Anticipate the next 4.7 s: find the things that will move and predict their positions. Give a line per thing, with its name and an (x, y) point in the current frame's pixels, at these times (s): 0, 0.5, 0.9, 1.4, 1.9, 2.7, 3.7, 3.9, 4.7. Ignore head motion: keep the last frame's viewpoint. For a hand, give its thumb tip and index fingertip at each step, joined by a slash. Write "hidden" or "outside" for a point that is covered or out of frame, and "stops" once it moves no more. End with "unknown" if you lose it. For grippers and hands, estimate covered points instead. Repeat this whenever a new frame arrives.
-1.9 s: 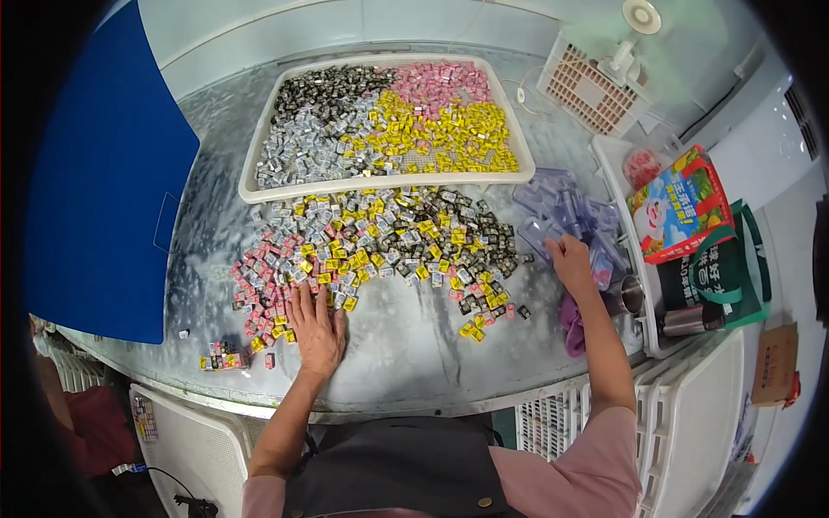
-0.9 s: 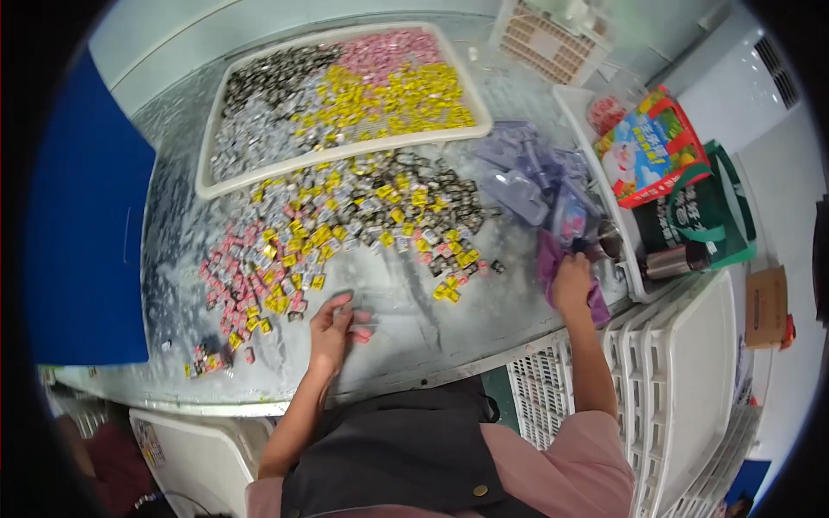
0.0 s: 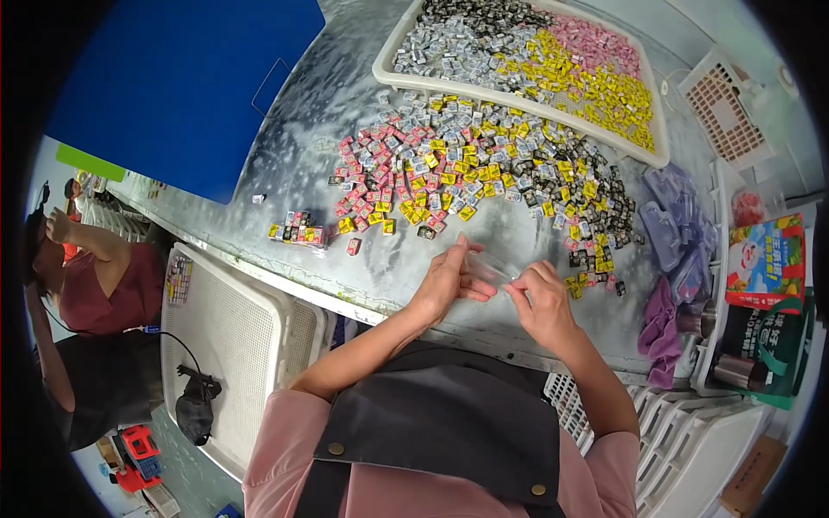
clear plastic box: (490, 272) (494, 273) (461, 258) (466, 268) (482, 287) (485, 292) (485, 292) (485, 292) (500, 305)
left hand: (461, 235)/(480, 250) (463, 257)/(467, 238) (437, 235)/(440, 217) (438, 245)/(437, 232) (459, 278)/(458, 266) (452, 293)/(454, 281) (434, 256)/(421, 218) (453, 228)/(439, 193) (420, 234)/(411, 201)
right hand: (509, 289)/(518, 287) (530, 283)/(538, 283) (533, 275)/(526, 274) (612, 248)/(612, 238) (593, 262)/(606, 241) (546, 240)/(577, 224) (514, 284)/(521, 258) (515, 271)/(526, 245) (524, 277)/(527, 261)

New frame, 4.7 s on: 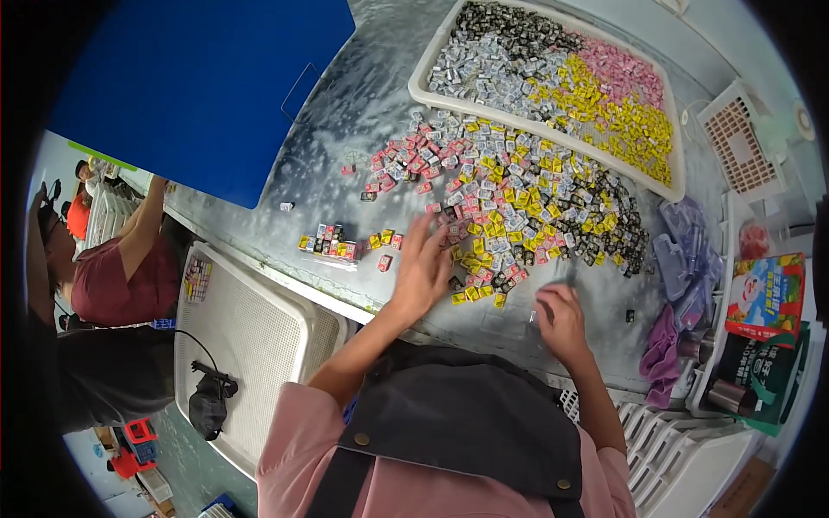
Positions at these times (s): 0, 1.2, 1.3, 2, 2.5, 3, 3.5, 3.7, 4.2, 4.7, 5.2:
clear plastic box: (516, 324) (509, 320) (509, 320) (507, 327) (502, 300) stops
left hand: (447, 256)/(441, 223) (500, 262)/(487, 218) (501, 255)/(490, 213) (485, 327)/(487, 311) (483, 254)/(486, 236) (484, 259)/(485, 239) (472, 256)/(471, 235) (458, 242)/(459, 222) (475, 237)/(476, 223) (482, 246)/(480, 227) (444, 238)/(445, 223)
right hand: (540, 300)/(545, 285) (512, 264)/(528, 251) (514, 259)/(530, 245) (529, 326)/(534, 319) (502, 243)/(512, 232) (517, 256)/(520, 243) (492, 241)/(506, 231) (493, 240)/(507, 228) (511, 252)/(521, 240) (500, 246)/(510, 233) (492, 238)/(494, 227)

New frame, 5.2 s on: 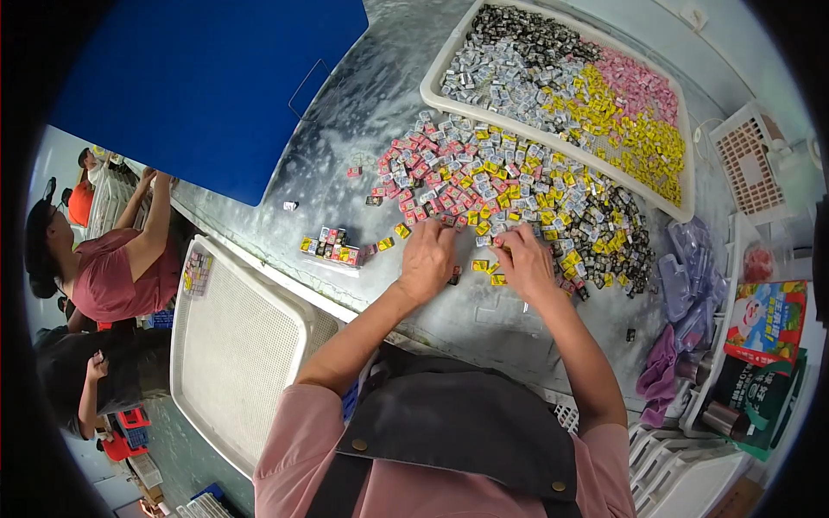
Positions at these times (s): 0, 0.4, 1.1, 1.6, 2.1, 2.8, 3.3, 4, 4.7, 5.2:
row of small colored packets: hidden hidden hidden hidden hidden hidden (504, 254) (509, 254) (507, 253) (524, 256)
left hand: (449, 246)/(451, 232) (479, 250)/(479, 239) (476, 250)/(478, 234) (494, 255)/(505, 236) (493, 259)/(507, 234) (490, 264)/(495, 246) (471, 269)/(476, 255) (460, 260)/(462, 244) (473, 261)/(472, 236) (522, 268)/(526, 248)
right hand: (498, 249)/(500, 238) (498, 250)/(501, 238) (515, 242)/(519, 228) (520, 274)/(526, 253) (516, 268)/(520, 247) (507, 269)/(510, 249) (508, 283)/(515, 279) (532, 268)/(540, 260) (543, 257)/(548, 252) (537, 244)/(537, 241)

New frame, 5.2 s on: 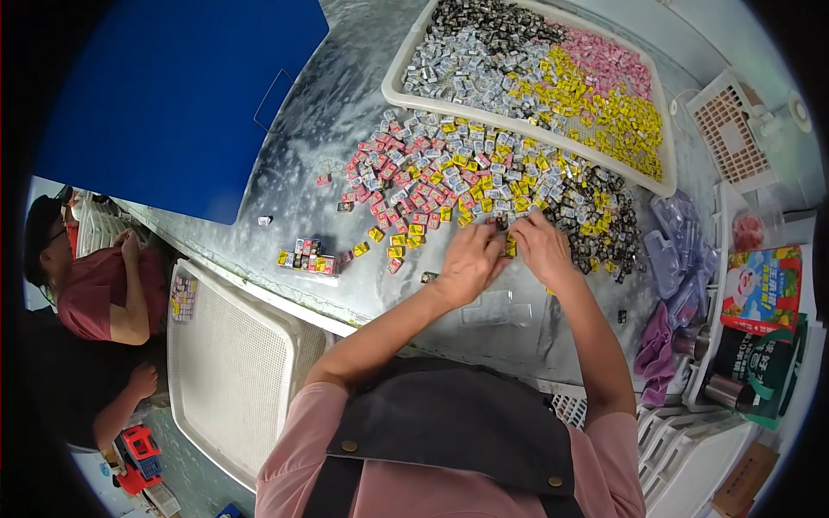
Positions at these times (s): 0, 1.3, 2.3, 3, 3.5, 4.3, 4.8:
row of small colored packets: (503, 246) (492, 248) (490, 249) (486, 248) (484, 253) (490, 305) (494, 314)
left hand: (501, 259)/(503, 239) (469, 260)/(473, 245) (455, 256)/(462, 237) (463, 258)/(464, 241) (468, 259)/(474, 241) (474, 314)/(480, 293) (481, 323)/(486, 303)
right hand: (515, 233)/(515, 230) (518, 237)/(522, 223) (513, 266)/(520, 252) (501, 262)/(498, 237) (495, 263)/(494, 244) (500, 314)/(497, 295) (506, 324)/(501, 305)

